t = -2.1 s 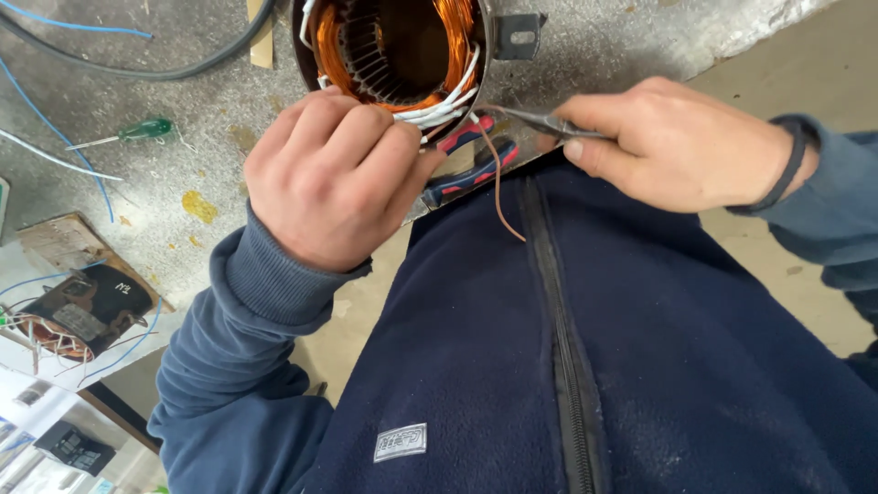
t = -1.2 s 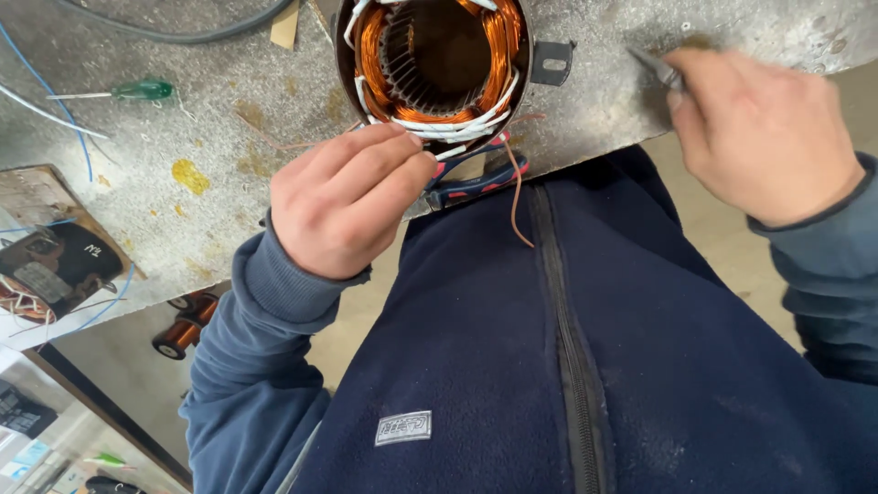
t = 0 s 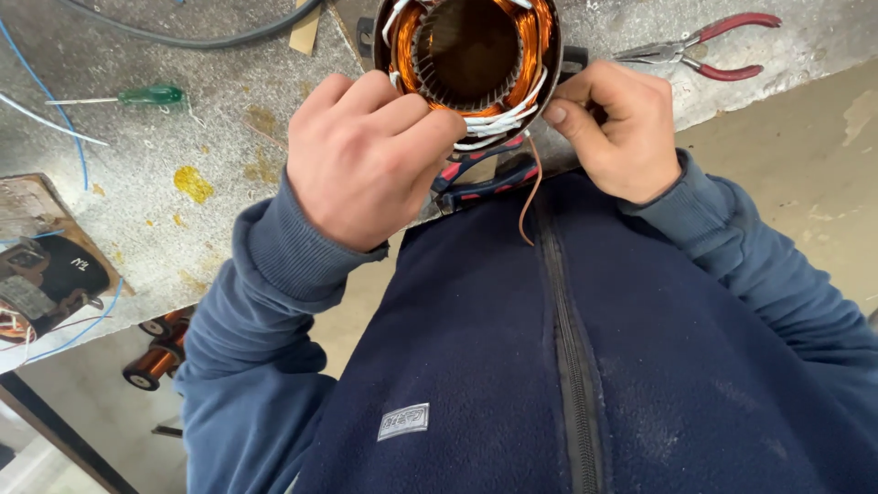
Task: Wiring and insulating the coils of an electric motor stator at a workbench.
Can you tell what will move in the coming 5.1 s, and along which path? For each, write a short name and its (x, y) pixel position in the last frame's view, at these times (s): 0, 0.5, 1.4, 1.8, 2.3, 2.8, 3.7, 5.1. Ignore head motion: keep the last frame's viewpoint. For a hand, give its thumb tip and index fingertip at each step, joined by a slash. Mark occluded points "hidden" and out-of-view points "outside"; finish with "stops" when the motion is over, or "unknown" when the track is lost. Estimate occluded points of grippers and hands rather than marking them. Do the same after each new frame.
copper-wound motor stator with lead wires: (466, 55) (463, 68) (460, 88) (459, 93) (459, 86) (458, 90) (445, 99) (404, 97)
left hand: (433, 142)/(439, 136) (449, 137)/(447, 134) (459, 162)/(451, 142) (469, 166)/(442, 151) (465, 166)/(440, 153) (464, 165)/(436, 155) (361, 209)/(363, 186) (361, 194)/(348, 169)
right hand: (551, 108)/(568, 110) (549, 133)/(565, 140) (506, 164)/(523, 151) (512, 178)/(531, 161) (519, 177)/(546, 172) (529, 168)/(556, 166) (544, 192)/(543, 175) (406, 166)/(384, 165)

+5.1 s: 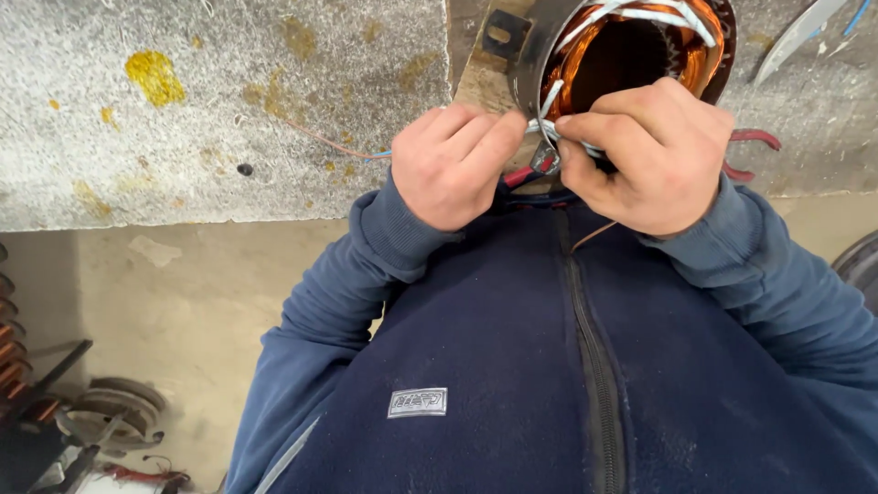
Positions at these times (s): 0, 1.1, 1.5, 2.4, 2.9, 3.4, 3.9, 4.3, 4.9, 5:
copper-wound motor stator with lead wires: (631, 62) (606, 77) (608, 70) (632, 77) (614, 74) (606, 74) (560, 75) (584, 89) stops
left hand: (501, 145)/(520, 113) (492, 133)/(514, 101) (494, 130)/(511, 101) (588, 140)/(608, 119) (587, 135)/(590, 121) (588, 138)/(590, 117) (629, 180)/(654, 175) (617, 130)/(632, 122) (601, 117)/(612, 113) (599, 114)/(613, 110)
right hand: (570, 132)/(569, 122) (573, 131)/(562, 125) (568, 126)/(559, 115) (660, 149)/(669, 134) (638, 155)/(644, 148) (617, 181)/(621, 175) (567, 194)/(559, 186) (560, 204)/(550, 196) (587, 189)/(559, 191) (586, 196)/(560, 197)

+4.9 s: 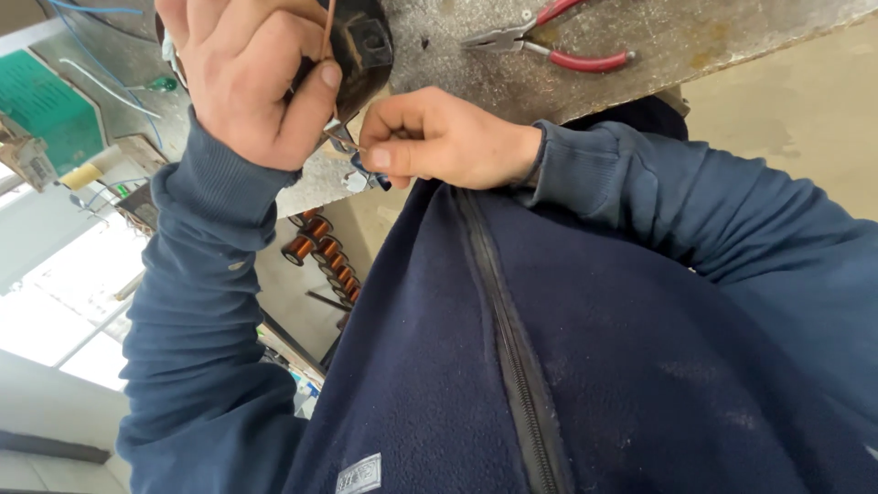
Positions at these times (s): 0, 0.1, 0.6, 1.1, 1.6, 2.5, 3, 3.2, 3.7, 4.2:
copper-wound motor stator with lead wires: (295, 48) (293, 41) (296, 44) (269, 74) (199, 45) (199, 45) (199, 45) (164, 64) (141, 65) (153, 79)
left hand: (311, 74)/(307, 67) (307, 71)/(308, 61) (304, 75)/(305, 65) (288, 95)/(293, 57) (80, 293)/(35, 283) (11, 291)/outside (149, 183)/(111, 171) (153, 171)/(128, 164) (149, 177)/(122, 175) (149, 187)/(161, 174)
right hand: (370, 157)/(366, 164) (368, 170)/(367, 172) (365, 194)/(371, 179) (404, 176)/(412, 168) (571, 22)/(602, 34) outside (320, 155)/(320, 141) (190, 179)/(152, 174) (179, 188)/(120, 190) (158, 201)/(113, 179)

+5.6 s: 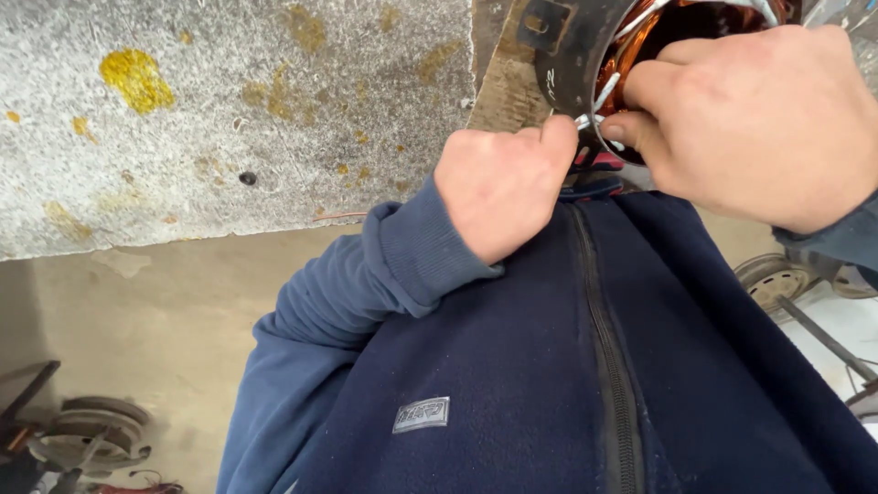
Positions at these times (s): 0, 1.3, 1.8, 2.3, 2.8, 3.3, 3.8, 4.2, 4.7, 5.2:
copper-wound motor stator with lead wires: (665, 55) (655, 31) (634, 22) (639, 26) (650, 36) (627, 33) (623, 40) stops
left hand: (557, 153)/(546, 146) (530, 147)/(512, 137) (520, 107)/(509, 99) (520, 111)/(517, 92) (529, 120)/(525, 114) (535, 111)/(516, 112) (503, 122)/(519, 107) (510, 113)/(514, 126) (517, 108)/(516, 109) (517, 96)/(519, 109)
right hand: (609, 122)/(651, 106) (595, 104)/(636, 87) (602, 130)/(615, 72) (596, 132)/(614, 73) (582, 123)/(605, 92) (593, 110)/(606, 87) (587, 122)/(593, 91) (579, 131)/(585, 89) (577, 119)/(590, 88) (579, 113)/(590, 86)

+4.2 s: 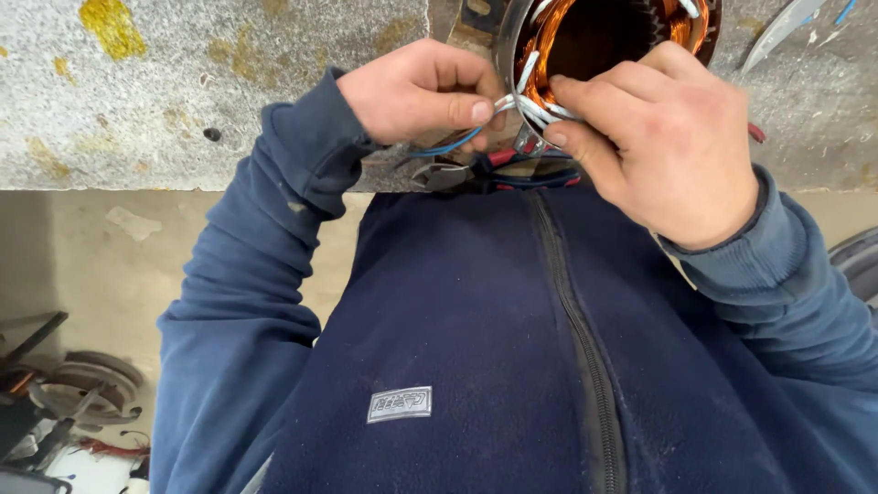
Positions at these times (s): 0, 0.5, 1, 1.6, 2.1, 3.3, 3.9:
copper-wound motor stator with lead wires: (606, 49) (607, 39) (603, 42) (602, 47) (595, 49) (600, 51) (574, 75)
left hand: (488, 112)/(494, 126) (493, 107)/(493, 108) (495, 95)/(498, 109) (489, 109)/(488, 102) (530, 155)/(575, 129) (590, 126)/(578, 104) (544, 137)/(543, 110)
right hand: (552, 133)/(558, 91) (550, 121)/(562, 91) (553, 116)/(563, 89) (617, 135)/(625, 101) (618, 153)/(639, 136) (594, 162)/(616, 171) (597, 154)/(616, 155)

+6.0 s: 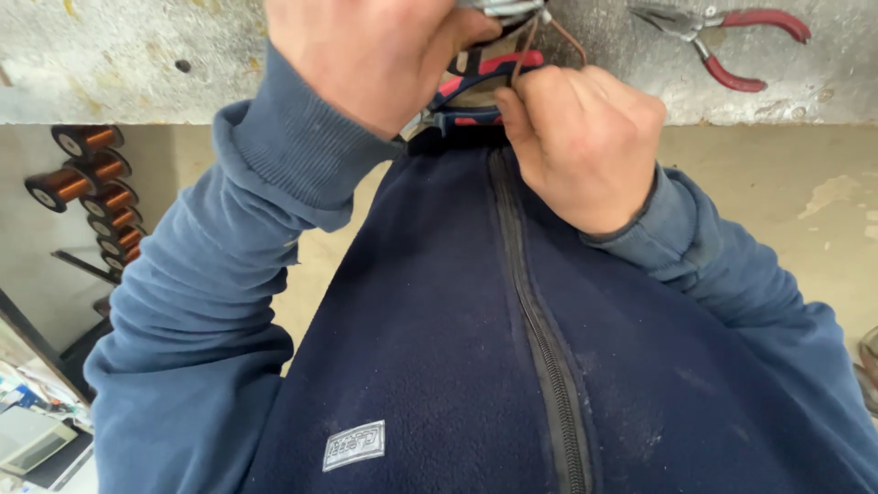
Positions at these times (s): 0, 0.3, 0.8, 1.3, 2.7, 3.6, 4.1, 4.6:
copper-wound motor stator with lead wires: (460, 5) outside outside outside outside outside outside outside
left hand: (465, 28)/(441, 10) (456, 29)/(435, 2) (472, 81)/(477, 23) (492, 141)/(491, 123) (421, 156)/(414, 149) (428, 79)/(424, 73) (435, 79)/(415, 93) (432, 77)/(423, 80)
right hand: (505, 96)/(532, 107) (521, 127)/(545, 138) (595, 88)/(629, 80) (554, 94)/(555, 71) (704, 94)/(704, 87) (508, 118)/(495, 76) (511, 110)/(491, 79) (501, 66)/outside

